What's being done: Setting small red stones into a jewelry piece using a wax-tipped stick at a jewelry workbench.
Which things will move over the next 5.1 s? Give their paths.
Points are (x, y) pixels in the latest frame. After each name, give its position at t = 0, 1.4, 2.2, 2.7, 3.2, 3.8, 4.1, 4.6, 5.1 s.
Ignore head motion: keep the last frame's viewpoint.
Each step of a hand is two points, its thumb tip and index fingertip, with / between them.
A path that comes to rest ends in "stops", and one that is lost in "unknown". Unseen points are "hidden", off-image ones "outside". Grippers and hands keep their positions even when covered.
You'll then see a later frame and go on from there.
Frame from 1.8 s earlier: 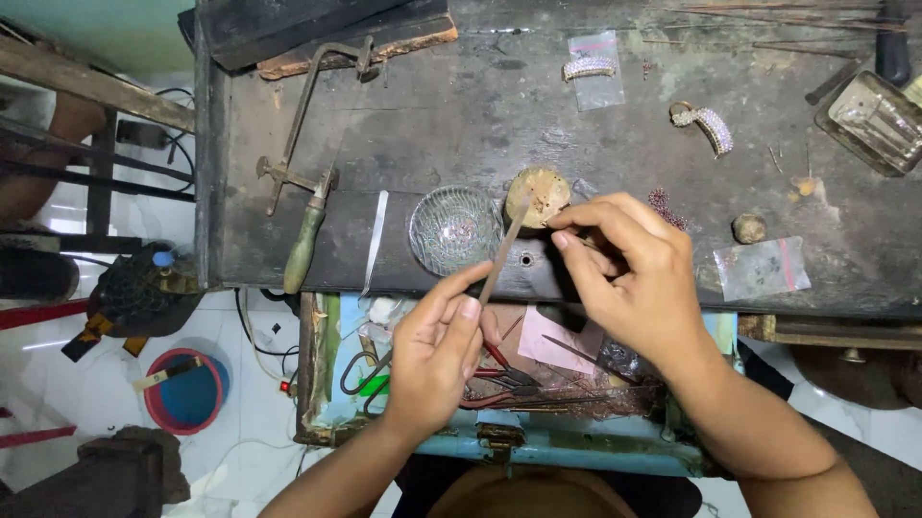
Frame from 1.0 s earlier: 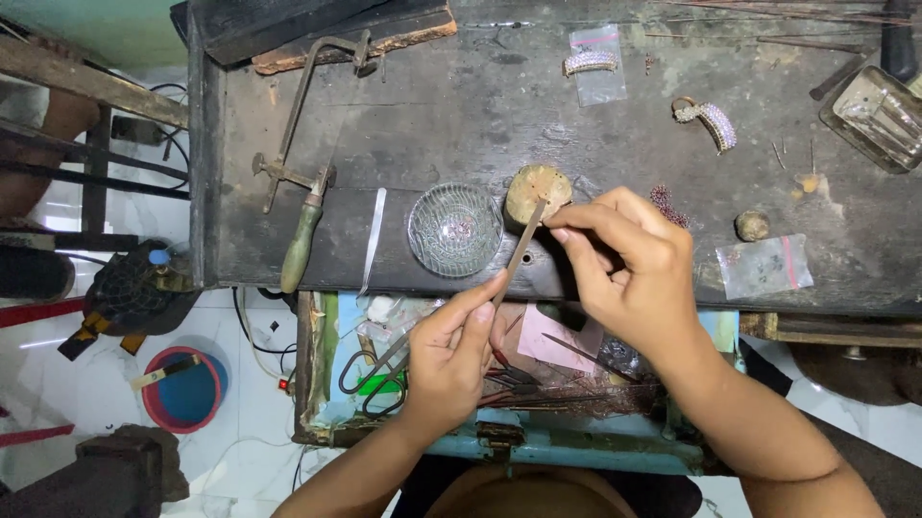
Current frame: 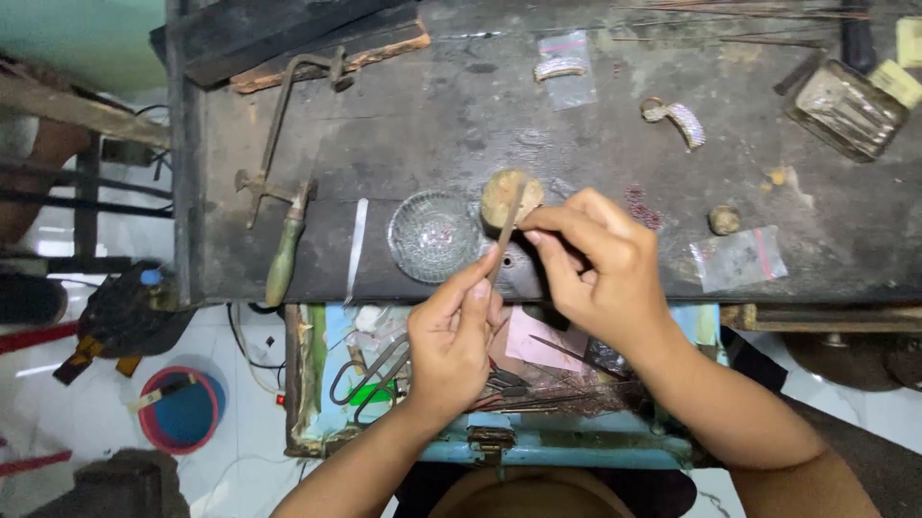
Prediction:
flat metal hand file: (506, 232) (488, 258) (516, 211) (528, 204) (482, 207) (393, 189) (401, 186) (424, 194) (433, 199)
small thin brass stick: (520, 227) (524, 230) (524, 233) (523, 230) (499, 277) (577, 196) (591, 253) (579, 255) (576, 260)
left hand: (482, 285)/(496, 249) (462, 320)/(470, 285) (487, 273)/(505, 243) (495, 263)/(515, 234) (483, 275)/(492, 267) (399, 244)/(410, 217) (403, 257)/(417, 230) (425, 260)/(440, 235) (435, 264)/(449, 240)
right hand: (533, 225)/(521, 226) (532, 233)/(539, 241) (534, 227)/(528, 244) (535, 228)/(531, 260) (512, 271)/(515, 296) (591, 207)/(579, 195) (604, 259)/(596, 252) (591, 263)/(582, 254) (591, 266)/(580, 260)

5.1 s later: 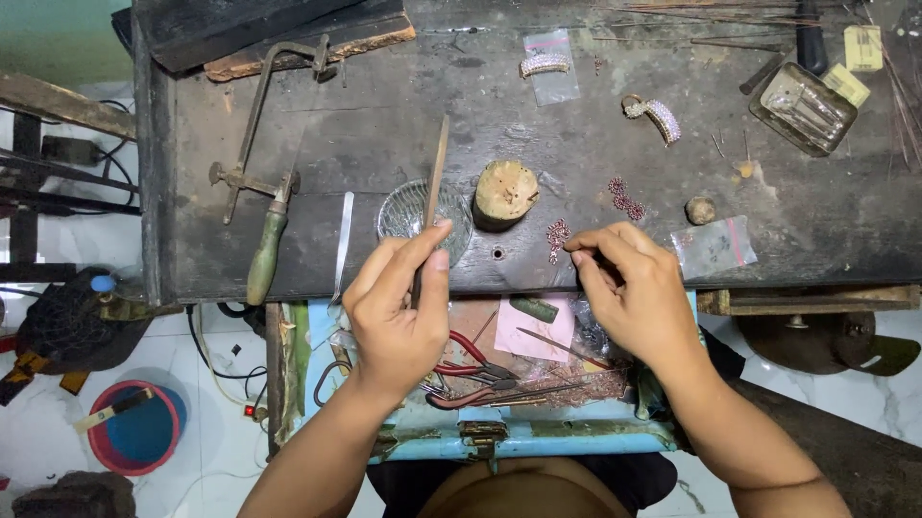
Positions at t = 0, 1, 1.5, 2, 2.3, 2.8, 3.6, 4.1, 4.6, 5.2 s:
flat metal hand file: (435, 186) (430, 188) (451, 190) (462, 195) (462, 210) (486, 252) (492, 249) (503, 215) (491, 216) (494, 224)
small thin brass stick: (568, 249) (463, 254) (475, 256) (483, 254) (514, 219) stops
left hand: (437, 252)/(452, 226) (449, 251)/(457, 245) (462, 256)/(474, 248) (469, 255)/(478, 242) (439, 275)/(450, 231) (457, 310)/(471, 272) (469, 309)/(479, 269) (486, 265)/(494, 226) (472, 269)/(485, 228) (474, 289)/(493, 260)
right hand: (582, 255)/(571, 249) (478, 254)/(470, 251) (489, 254)/(481, 252) (497, 251)/(491, 255) (528, 227)/(522, 222) (533, 222)/(525, 212) (529, 220)/(521, 213) (531, 215)/(520, 211) (530, 217)/(531, 216) (532, 217)/(532, 224)

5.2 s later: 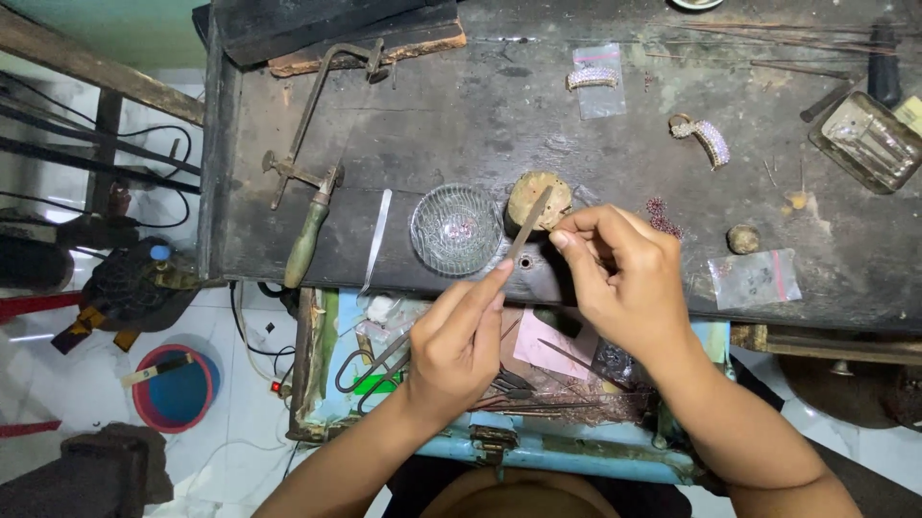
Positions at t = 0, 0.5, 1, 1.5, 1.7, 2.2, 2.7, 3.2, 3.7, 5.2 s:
flat metal hand file: (521, 235) (539, 220) (516, 186) (511, 207) (461, 199) (441, 168) (455, 176) (511, 220) (474, 197) (519, 261)
small thin brass stick: (549, 232) (549, 232) (549, 230) (521, 272) (573, 244) (599, 255) (594, 261) (571, 276) (497, 274) (545, 233)
left hand: (496, 297)/(517, 269) (507, 274)/(530, 244) (508, 247)/(524, 223) (504, 264)/(514, 258) (463, 250)/(478, 236) (441, 238)/(457, 214) (453, 242)/(469, 222) (514, 289)/(519, 273) (488, 276)/(491, 262) (487, 323)/(501, 282)
right hand: (561, 230)/(560, 238) (561, 230)/(555, 241) (562, 225)/(555, 245) (540, 266)/(533, 285) (592, 241)/(582, 244) (614, 264)/(608, 257) (607, 267)/(602, 259) (586, 276)/(575, 271) (513, 277)/(501, 277) (556, 235)/(553, 230)

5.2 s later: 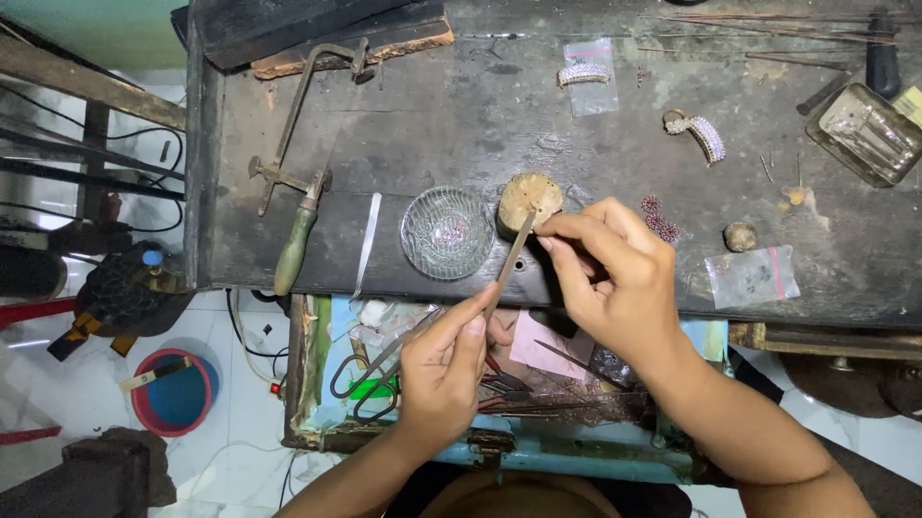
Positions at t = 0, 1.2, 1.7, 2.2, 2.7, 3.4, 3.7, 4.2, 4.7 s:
flat metal hand file: (510, 262) (528, 218) (494, 239) (510, 251) (529, 227) (509, 202) (447, 199) (382, 163) (372, 163)
small thin brass stick: (536, 233) (534, 234) (538, 235) (537, 237) (539, 235) (523, 258) (522, 265) (628, 228) (584, 276)
left hand: (479, 326)/(492, 284) (499, 266)/(523, 231) (469, 301)/(486, 261) (482, 306)/(498, 276) (498, 280)/(518, 251) (502, 260)/(518, 249) (450, 251)/(464, 248) (393, 229)/(403, 202) (389, 233)/(404, 213)
right hand: (546, 235)/(544, 230) (549, 240)/(539, 237) (552, 236)/(547, 236) (554, 237)/(554, 235) (550, 234)/(546, 243) (536, 253)/(528, 268) (539, 256)/(530, 266) (638, 237)/(629, 233) (599, 282)/(589, 272)

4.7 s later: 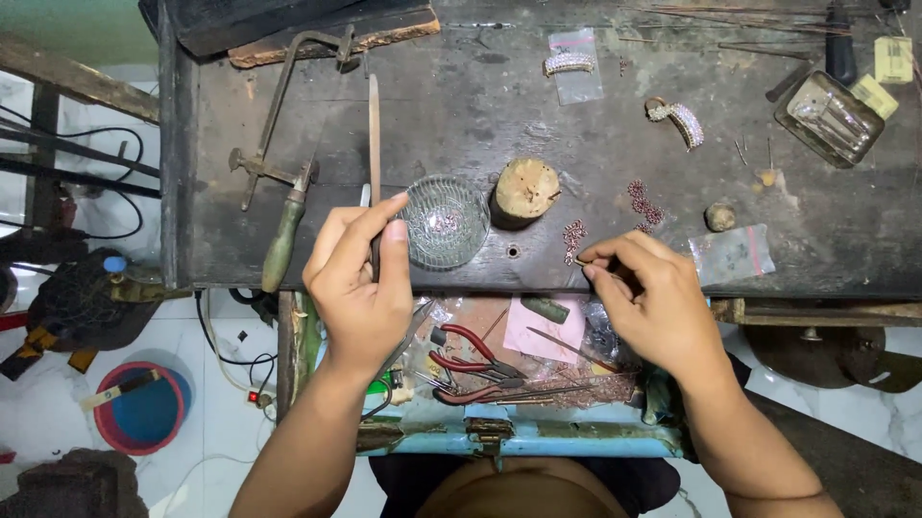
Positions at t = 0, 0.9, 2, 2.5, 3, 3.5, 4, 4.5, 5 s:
flat metal hand file: (375, 151) (415, 166) (503, 218) (508, 219) (494, 228) (473, 237) (499, 241) (499, 249) (508, 251)
small thin brass stick: (579, 262) (574, 260) (531, 285) (530, 288) (527, 290) (535, 224) stops
left hand: (392, 223)/(408, 202) (423, 233)/(440, 215) (511, 278)/(522, 278) (517, 279)/(528, 279) (515, 281)/(526, 281) (447, 293)/(455, 238) (469, 303)/(481, 261) (471, 306)/(486, 263) (477, 312)/(491, 269)
right hand: (594, 267)/(585, 258) (588, 268)/(577, 258) (547, 288)/(540, 284) (545, 288)/(544, 288) (544, 287)/(540, 288) (552, 231)/(543, 222) (552, 228)/(544, 221) stops

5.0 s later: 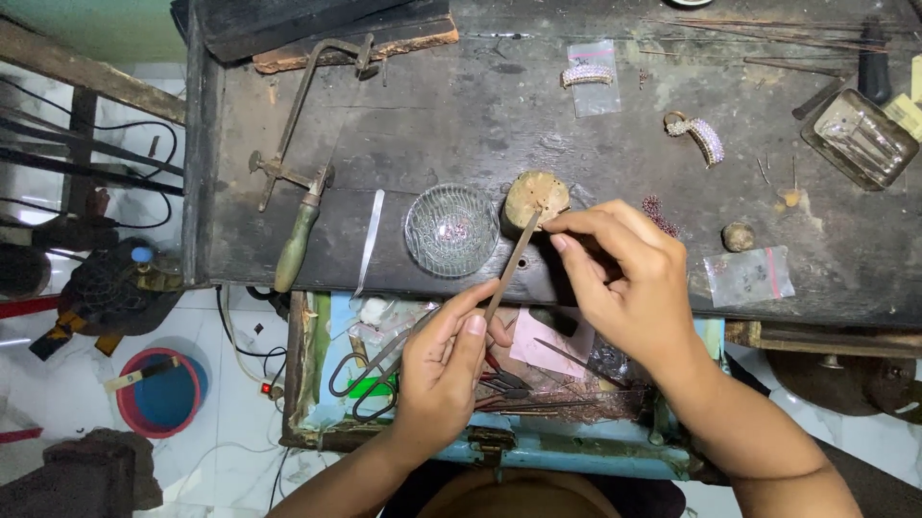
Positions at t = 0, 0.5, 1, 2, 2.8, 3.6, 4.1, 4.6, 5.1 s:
flat metal hand file: (513, 262) (515, 260) (531, 229) (524, 245) (530, 239) (516, 236) (521, 228) (520, 226) (421, 184)
small thin brass stick: (545, 230) (546, 230) (545, 230) (550, 232) (548, 233) (551, 232) (549, 233) (519, 293) (543, 281)
left hand: (479, 322)/(495, 279) (485, 323)/(501, 283) (505, 283)/(521, 244) (488, 300)/(510, 264) (494, 297)/(520, 270) (479, 285)/(506, 246) (491, 279)/(512, 242) (506, 284)/(517, 287) (437, 245)/(448, 246)
right hand: (559, 235)/(550, 226) (564, 236)/(551, 227) (567, 234)/(551, 225) (560, 232)/(559, 236) (561, 230)/(554, 242) (563, 224)/(558, 249) (560, 229)/(555, 251) (534, 285)/(524, 299) (553, 277)/(543, 281)

